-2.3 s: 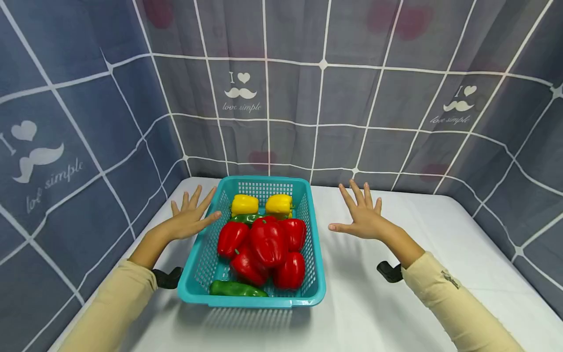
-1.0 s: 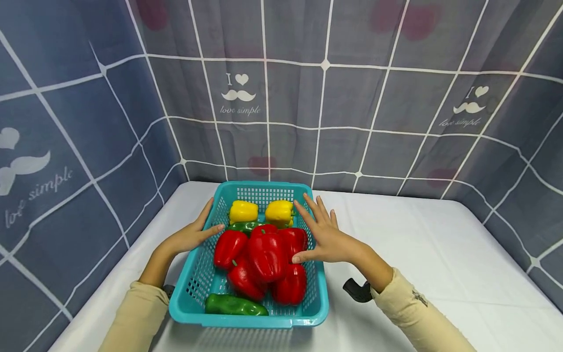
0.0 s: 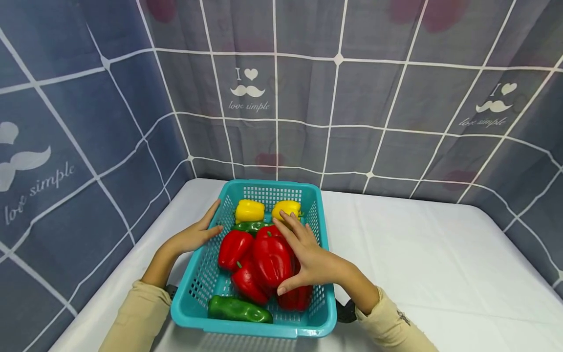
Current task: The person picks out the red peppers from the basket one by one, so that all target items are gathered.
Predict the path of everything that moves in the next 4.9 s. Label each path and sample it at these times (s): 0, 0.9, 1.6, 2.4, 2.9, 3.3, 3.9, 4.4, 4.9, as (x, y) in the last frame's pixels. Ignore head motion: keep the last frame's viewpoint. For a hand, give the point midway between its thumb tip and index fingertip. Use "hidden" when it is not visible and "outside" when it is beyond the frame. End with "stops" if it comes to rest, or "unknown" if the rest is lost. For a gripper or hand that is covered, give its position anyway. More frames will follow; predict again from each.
red bell pepper: (273, 257) (273, 257) (274, 259) (277, 256) (295, 241) (308, 229) (324, 217) (338, 209) (342, 209)
right hand: (273, 255) (269, 262) (269, 266) (273, 264) (288, 247) (303, 233) (319, 222) (334, 213) (339, 212)

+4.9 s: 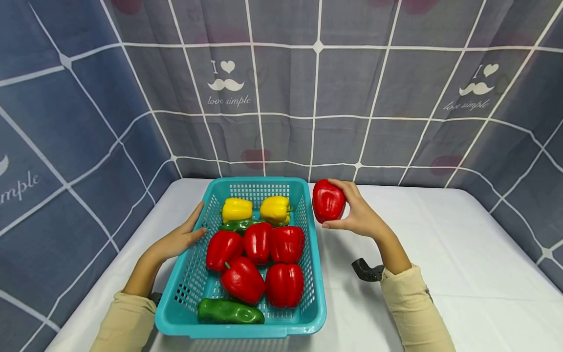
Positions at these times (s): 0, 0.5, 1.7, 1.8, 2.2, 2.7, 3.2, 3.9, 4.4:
red bell pepper: (328, 201) (333, 205) (328, 219) stops
right hand: (325, 204) (328, 207) (324, 221) (323, 221) (324, 222) (327, 222) stops

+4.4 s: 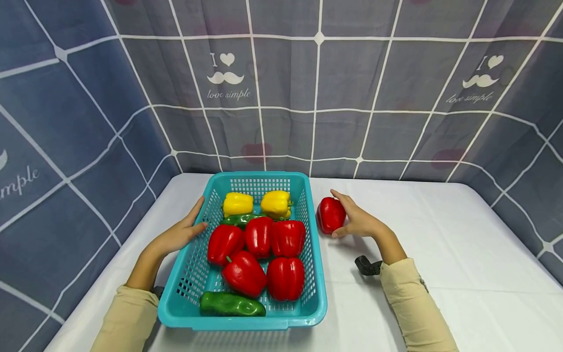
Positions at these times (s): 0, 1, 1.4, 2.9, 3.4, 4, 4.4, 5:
red bell pepper: (288, 239) (288, 239) (288, 239) (287, 239) (286, 238) (288, 235) (289, 232) (301, 218)
right hand: (330, 214) (311, 210) (291, 229) (281, 241) (282, 240) (284, 238) (286, 234) (301, 221)

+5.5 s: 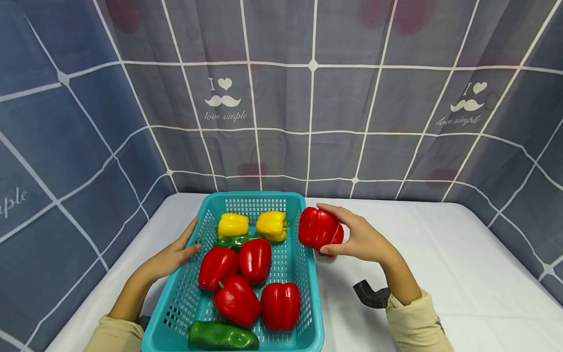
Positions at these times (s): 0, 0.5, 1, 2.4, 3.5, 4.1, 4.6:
red bell pepper: (318, 228) (343, 218) (358, 220) (363, 235) stops
right hand: (319, 229) (344, 220) (359, 222) (363, 234) (364, 237) (363, 234) (362, 229)

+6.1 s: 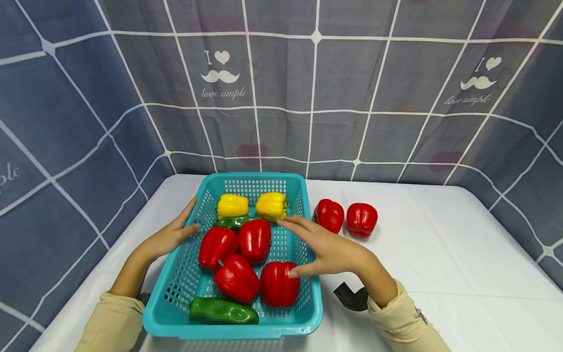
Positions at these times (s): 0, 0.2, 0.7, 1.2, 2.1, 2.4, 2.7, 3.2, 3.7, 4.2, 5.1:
red bell pepper: (280, 284) (280, 284) (280, 284) (280, 284) (275, 281) (274, 278) (274, 267) (290, 239) (313, 221) (344, 206) (379, 203)
right hand: (280, 250) (270, 264) (268, 283) (269, 288) (267, 284) (266, 281) (265, 268) (282, 242) (309, 225) (343, 209) (379, 205)

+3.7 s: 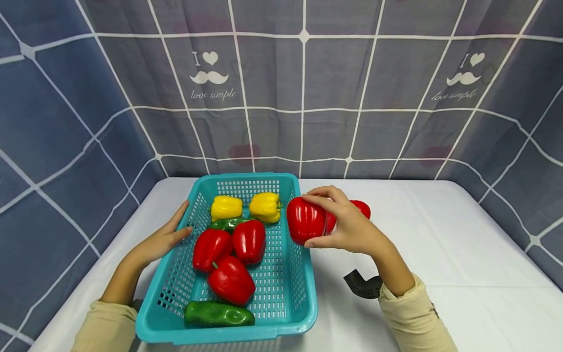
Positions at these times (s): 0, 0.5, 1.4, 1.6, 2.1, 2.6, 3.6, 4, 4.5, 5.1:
red bell pepper: (306, 220) (337, 203) (372, 200) (381, 202) (393, 207) (392, 213) (389, 221) (388, 219) (390, 219) (394, 221)
right hand: (303, 223) (336, 207) (372, 201) (380, 203) (393, 206) (392, 212) (388, 220) (387, 218) (391, 221) (396, 223)

